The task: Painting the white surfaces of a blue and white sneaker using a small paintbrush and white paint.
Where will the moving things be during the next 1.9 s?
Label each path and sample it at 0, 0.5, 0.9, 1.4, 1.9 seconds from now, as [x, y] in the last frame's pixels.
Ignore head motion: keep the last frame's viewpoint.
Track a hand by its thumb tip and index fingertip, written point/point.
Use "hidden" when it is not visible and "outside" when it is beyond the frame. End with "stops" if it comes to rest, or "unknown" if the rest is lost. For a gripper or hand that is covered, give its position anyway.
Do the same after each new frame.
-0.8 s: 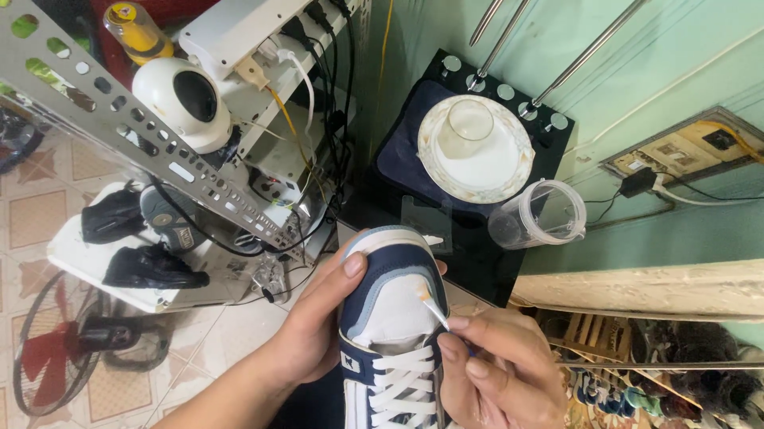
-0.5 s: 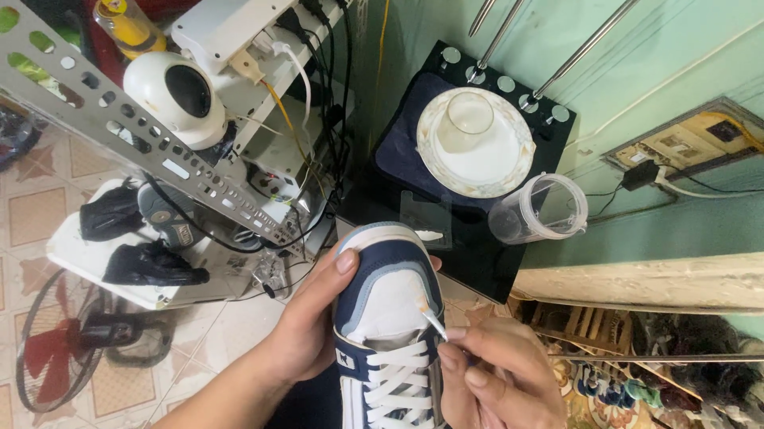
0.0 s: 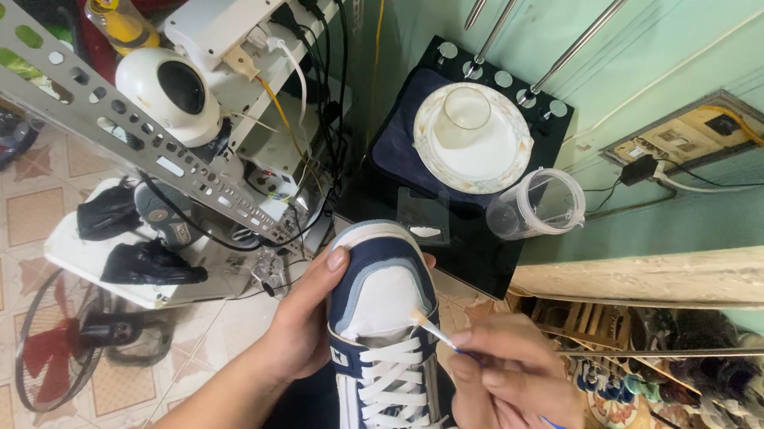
small blue-handled paintbrush: [460, 349] [462, 336] [459, 338] [450, 330] [450, 342]
left hand: [344, 250]/[407, 248] [341, 242]/[408, 247] [335, 235]/[410, 242] stops
right hand: [458, 354]/[499, 364] [463, 346]/[503, 352] [462, 339]/[508, 346] [453, 334]/[497, 345] [464, 341]/[505, 348]

